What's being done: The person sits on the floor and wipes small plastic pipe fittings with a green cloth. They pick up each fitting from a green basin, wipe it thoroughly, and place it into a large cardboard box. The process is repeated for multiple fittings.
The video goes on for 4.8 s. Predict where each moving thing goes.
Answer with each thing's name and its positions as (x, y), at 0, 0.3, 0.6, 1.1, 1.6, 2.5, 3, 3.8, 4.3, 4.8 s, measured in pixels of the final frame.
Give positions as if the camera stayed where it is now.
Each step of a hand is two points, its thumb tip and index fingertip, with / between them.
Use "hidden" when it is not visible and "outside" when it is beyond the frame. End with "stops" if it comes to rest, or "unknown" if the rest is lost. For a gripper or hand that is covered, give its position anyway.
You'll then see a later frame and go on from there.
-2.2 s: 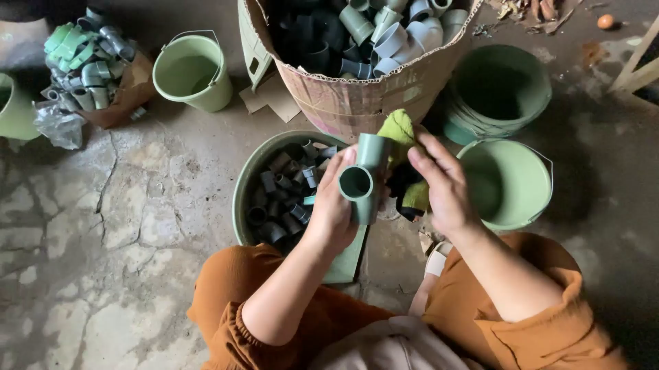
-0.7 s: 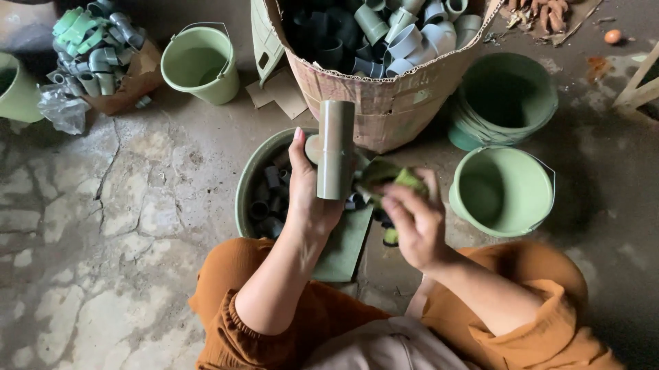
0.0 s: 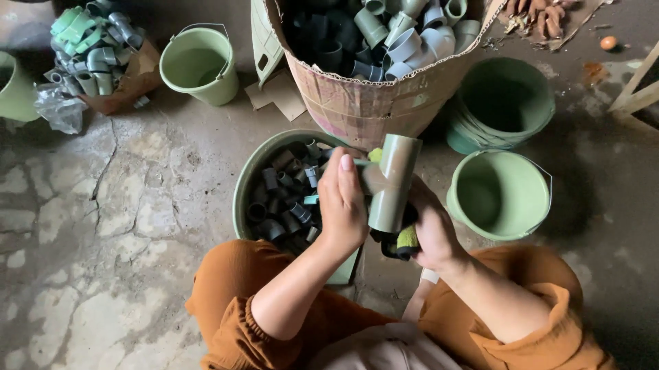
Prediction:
green cloth with black trim: (402, 228) (411, 208) (409, 173) (390, 178) (428, 153) (493, 122) (480, 141) (478, 134) (447, 144) (411, 152)
gray-green T pipe fitting: (390, 183) (390, 183) (400, 214) (371, 148) (315, 146) hidden hidden hidden hidden hidden
blue-gray elbow pipe fitting: hidden hidden hidden hidden hidden hidden hidden hidden (336, 150) (379, 163)
left hand: (341, 160)/(362, 167) (352, 154)/(370, 179) (385, 163)/(397, 204) (336, 140)/(349, 162) (300, 140)/(323, 158) (437, 202)/(424, 226) (331, 228)/(329, 221) (308, 177)/(308, 176) (347, 154)/(337, 153) (407, 174)/(385, 145)
right hand: (406, 181)/(389, 166) (428, 167)/(415, 150) (439, 164)/(422, 142) (392, 199)/(378, 178) (416, 165)/(411, 148) (487, 113)/(491, 92) (474, 124)/(481, 107) (470, 129)/(475, 108) (445, 131)/(447, 111) (404, 173)/(397, 149)

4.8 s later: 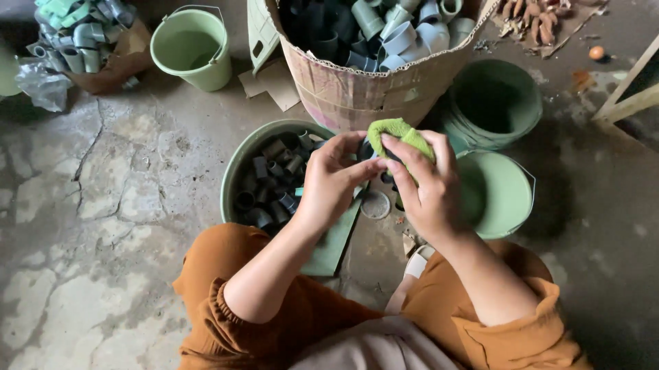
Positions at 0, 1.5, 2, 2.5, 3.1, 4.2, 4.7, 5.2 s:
green cloth with black trim: (398, 141) (399, 147) (391, 167) (402, 161) (386, 169) (393, 158) (391, 157) (362, 167)
blue-gray elbow pipe fitting: (368, 151) (374, 142) (375, 130) (376, 140) (366, 138) (366, 152) (360, 151) (342, 142)
left hand: (394, 162)/(375, 134) (375, 151)/(357, 152) (371, 147)/(378, 127) (382, 163)/(380, 133) (366, 146)/(366, 130) (390, 169)/(371, 146) (372, 150)/(375, 146) (339, 138)/(361, 147)
right hand: (391, 161)/(385, 137) (387, 172)/(379, 149) (386, 188)/(378, 169) (402, 173)/(399, 148) (388, 176)/(389, 149) (391, 166)/(396, 141) (386, 167)/(381, 143) (356, 190)/(340, 180)

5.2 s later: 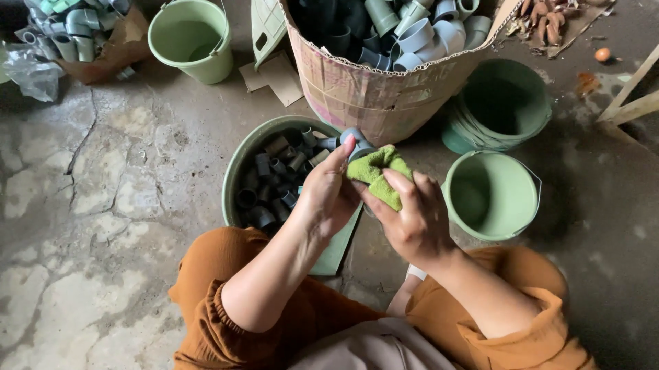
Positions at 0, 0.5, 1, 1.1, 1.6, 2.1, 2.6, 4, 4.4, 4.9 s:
green cloth with black trim: (380, 173) (433, 166) (466, 150) (479, 141) (504, 120) (509, 130) (508, 127) (440, 154) (440, 147) (433, 149)
blue-gray elbow pipe fitting: (356, 145) (382, 163) (366, 152) (368, 180) outside hidden hidden hidden hidden hidden
turquoise curved pipe bracket: (312, 188) (312, 188) (312, 188) (312, 188) (312, 188) (312, 188) (332, 176) (453, 177) (461, 190) (443, 182)
left hand: (354, 140)/(375, 150) (406, 176)/(401, 143) (377, 150)/(376, 143) (376, 172)/(378, 177) outside (358, 265)/(357, 260) (319, 193)/(315, 184) (390, 197)/(394, 180) (415, 220)/(414, 206) (410, 230)/(394, 223)
right hand: (373, 197)/(357, 186) (428, 186)/(425, 168) (473, 134)/(478, 114) (491, 119)/(496, 101) (525, 101)/(536, 83) (530, 106)/(541, 91) (523, 108)/(523, 88) (451, 132)/(452, 111) (454, 143)/(440, 129) (461, 144)/(446, 127)

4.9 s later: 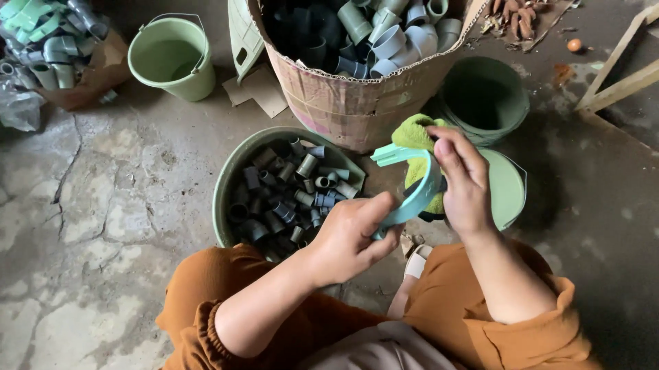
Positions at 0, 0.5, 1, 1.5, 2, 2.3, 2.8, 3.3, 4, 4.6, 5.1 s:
green cloth with black trim: (418, 149) (399, 163) (386, 189) (372, 211) (366, 190) (405, 162) (411, 182) (393, 189) (432, 185) (438, 146) (436, 161)
turquoise curved pipe bracket: (420, 183) (373, 209) (348, 143) (293, 144) (261, 149) (281, 160) (355, 165) (328, 146) (401, 171) (383, 178) (337, 198)
left hand: (402, 230)/(386, 224) (401, 209)/(396, 194) (347, 149)/(378, 144) (331, 137)/(342, 145) (323, 138)/(336, 147) (322, 136)/(334, 147) (384, 188)/(370, 198) (369, 175)/(360, 192) (387, 170)/(388, 149) (378, 176)/(374, 153) (344, 154)/(365, 158)
right hand: (445, 143)/(429, 128) (393, 184)/(381, 167) (381, 191)/(366, 179) (365, 212)/(354, 200) (361, 209)/(352, 204) (404, 178)/(392, 170) (418, 157)/(410, 139) (394, 146)/(366, 166) (430, 158)/(433, 140) (426, 155)/(421, 143) (444, 139)/(439, 124)

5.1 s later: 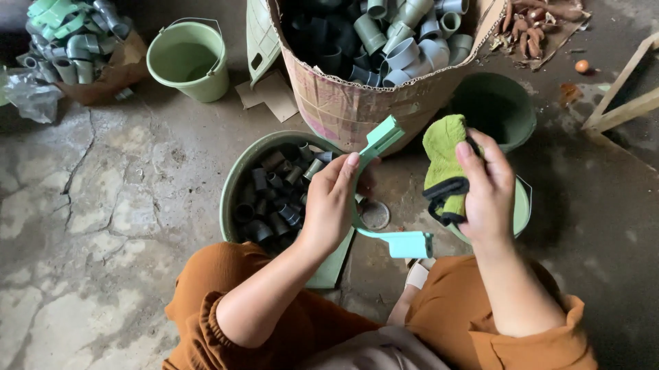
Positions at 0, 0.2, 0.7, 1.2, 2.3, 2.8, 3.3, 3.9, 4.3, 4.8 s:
green cloth with black trim: (446, 168) (429, 167) (417, 169) (382, 193) (401, 242) (436, 217) (434, 195) (427, 197) (419, 196) (425, 157)
turquoise curved pipe bracket: (367, 185) (375, 204) (382, 208) (367, 209) (388, 210) (358, 123) outside hidden hidden hidden
blue-gray straight socket fitting: (289, 215) (289, 215) (289, 215) (289, 215) (289, 215) (289, 215) (289, 215) (289, 215) (313, 197) (355, 164)
left hand: (357, 157)/(376, 162) (379, 167)/(390, 179) (379, 171)/(392, 160) (357, 154)/(385, 149) (396, 180)/(414, 176) (361, 136)/(353, 109) outside (320, 271)/(323, 268) (295, 217)/(293, 215) (367, 180)/(353, 158)
right hand: (454, 147)/(450, 132) (420, 173)/(418, 154) (405, 181)/(402, 163) (371, 212)/(365, 202) (396, 240)/(378, 230) (417, 215)/(404, 207) (424, 189)/(408, 184) (424, 199)/(411, 197) (418, 201)/(406, 196) (430, 139)/(424, 123)

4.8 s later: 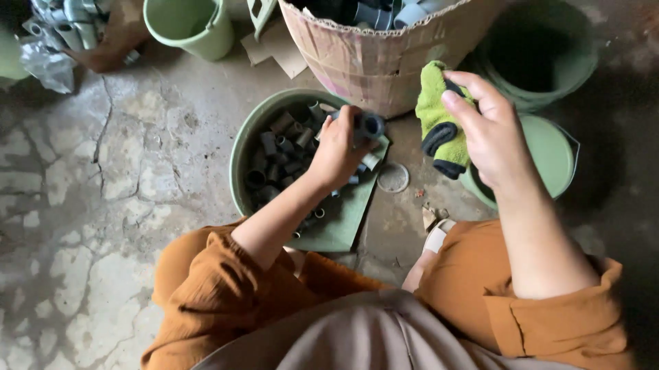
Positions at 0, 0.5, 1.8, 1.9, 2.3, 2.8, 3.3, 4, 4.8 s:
green cloth with black trim: (441, 118) (408, 145) (402, 138) (402, 140) (370, 172) (382, 180) (391, 156) (406, 160) (402, 146)
blue-gray straight socket fitting: (362, 126) (349, 105) (369, 130) (373, 133) (338, 115) (333, 125) (362, 147) (356, 118) (376, 129)
left hand: (377, 144)/(360, 119) (371, 115)/(348, 84) (373, 138)/(383, 99) (374, 145)/(380, 108) (308, 96)/(329, 91) (282, 101)/(349, 92) (325, 130)/(369, 114) (360, 106)/(348, 78) (389, 128)/(376, 106)
right hand: (447, 95)/(441, 73) (404, 161)/(388, 145) (416, 140)/(414, 112) (410, 138)/(405, 111) (361, 192)/(350, 170) (379, 204)/(370, 180) (397, 152)/(395, 126) (410, 161)/(415, 129) (405, 145)/(412, 116)

